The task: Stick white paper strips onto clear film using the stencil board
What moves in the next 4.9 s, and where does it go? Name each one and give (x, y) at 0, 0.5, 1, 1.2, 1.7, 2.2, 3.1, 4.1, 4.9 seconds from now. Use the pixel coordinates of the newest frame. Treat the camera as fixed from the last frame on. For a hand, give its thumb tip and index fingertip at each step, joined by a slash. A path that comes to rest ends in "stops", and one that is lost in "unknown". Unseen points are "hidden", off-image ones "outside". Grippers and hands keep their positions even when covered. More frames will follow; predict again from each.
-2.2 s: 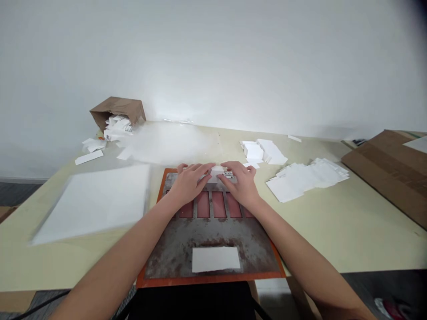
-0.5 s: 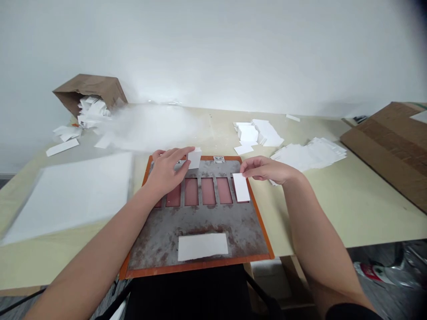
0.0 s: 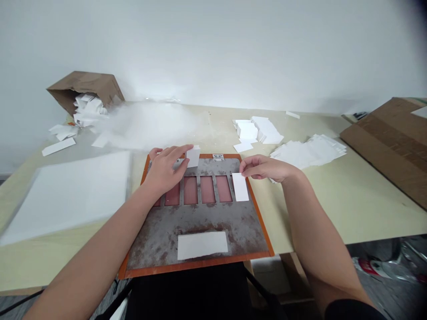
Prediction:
right hand: (243, 177)/(243, 175) (243, 177)/(243, 175) (243, 177)/(244, 176) (243, 177)/(244, 176) (240, 177)/(243, 177) (239, 179)/(241, 177) (245, 189)/(246, 180) (223, 166)/(216, 150) (217, 165)/(218, 165)

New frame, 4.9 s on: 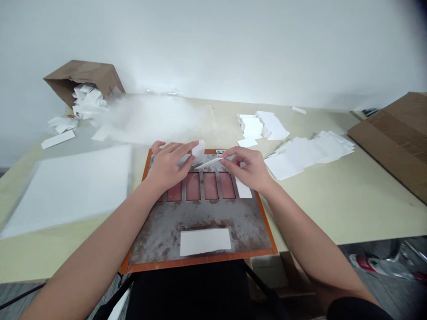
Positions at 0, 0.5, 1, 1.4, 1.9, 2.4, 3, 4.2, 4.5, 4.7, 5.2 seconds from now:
white paper strip: (209, 163) (227, 185) (228, 185) (228, 184) (226, 186) (223, 189) stops
white paper strip: hidden hidden hidden hidden hidden hidden (210, 166) (211, 185) stops
left hand: (191, 154)/(198, 146) (191, 154)/(197, 146) (191, 155)/(198, 147) (190, 155)/(197, 146) (190, 155)/(198, 146) (193, 157)/(200, 148) (198, 163)/(204, 151) (192, 158)/(202, 148) stops
right hand: (221, 160)/(222, 161) (229, 174)/(230, 173) (230, 174)/(232, 173) (230, 174)/(232, 173) (229, 177)/(229, 173) (227, 163)/(223, 154) (219, 166)/(216, 165) (213, 172)/(216, 172) stops

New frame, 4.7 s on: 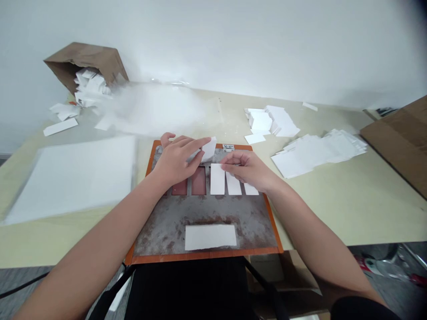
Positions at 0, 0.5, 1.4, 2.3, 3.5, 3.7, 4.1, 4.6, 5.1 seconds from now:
right hand: (220, 167)/(222, 166) (220, 168)/(223, 167) (220, 167)/(220, 165) (217, 174)/(218, 174) (216, 180)/(216, 178) (214, 188)/(216, 180) (214, 189)/(218, 182) (215, 179)/(216, 171) (221, 162)/(216, 143)

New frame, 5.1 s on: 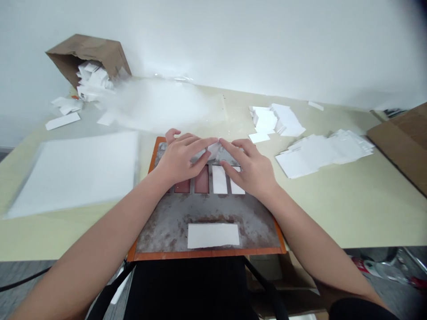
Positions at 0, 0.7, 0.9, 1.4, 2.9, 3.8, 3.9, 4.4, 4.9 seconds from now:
stack of white paper strips: (214, 150) (206, 143) (193, 138) stops
white paper strip: hidden (213, 163) (200, 175) (201, 178) stops
left hand: (206, 150)/(216, 142) (199, 145)/(211, 140) (186, 139)/(197, 130) stops
right hand: (225, 160)/(220, 140) (220, 154)/(223, 152) (203, 163)/(206, 160) (202, 166)/(207, 165) (203, 166)/(206, 167) (201, 179)/(203, 175) (202, 184)/(202, 176) stops

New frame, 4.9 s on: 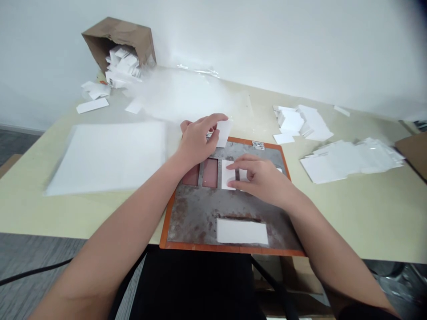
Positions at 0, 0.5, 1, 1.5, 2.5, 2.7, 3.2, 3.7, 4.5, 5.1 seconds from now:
stack of white paper strips: (222, 133) (223, 133) (223, 133) (222, 134) (217, 127) stops
white paper strip: hidden hidden hidden hidden (213, 164) (208, 169) (209, 171) stops
left hand: (213, 131)/(226, 122) (214, 131)/(227, 122) (213, 131)/(227, 122) (213, 137)/(227, 127) (208, 133)/(219, 119) stops
right hand: (229, 182)/(227, 173) (229, 182)/(227, 173) (230, 181)/(227, 172) (240, 141)/(236, 125) (226, 151)/(226, 150) (216, 157)/(219, 157) (216, 160)/(219, 159) (215, 160)/(219, 159) (215, 160)/(216, 161) (208, 172)/(210, 164)

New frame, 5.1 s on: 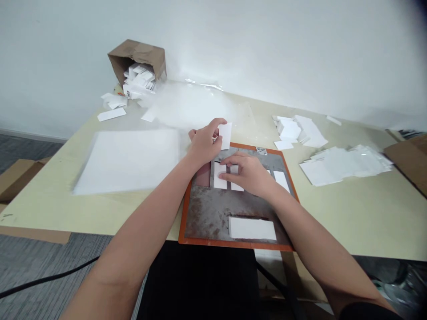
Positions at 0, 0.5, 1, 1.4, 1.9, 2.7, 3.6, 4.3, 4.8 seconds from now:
white paper strip: hidden hidden (229, 147) (207, 170) (204, 171) stops
left hand: (216, 138)/(226, 125) (220, 146)/(235, 134) (222, 136)/(231, 131) (213, 135)/(221, 125) (211, 135)/(217, 123) stops
right hand: (219, 174)/(220, 167) (238, 152)/(236, 133) (243, 147)/(239, 146) (215, 159)/(214, 162) (210, 160)/(210, 162) (208, 160)/(208, 162) (222, 178)/(222, 171) (223, 177)/(223, 174) (238, 226)/(233, 206)

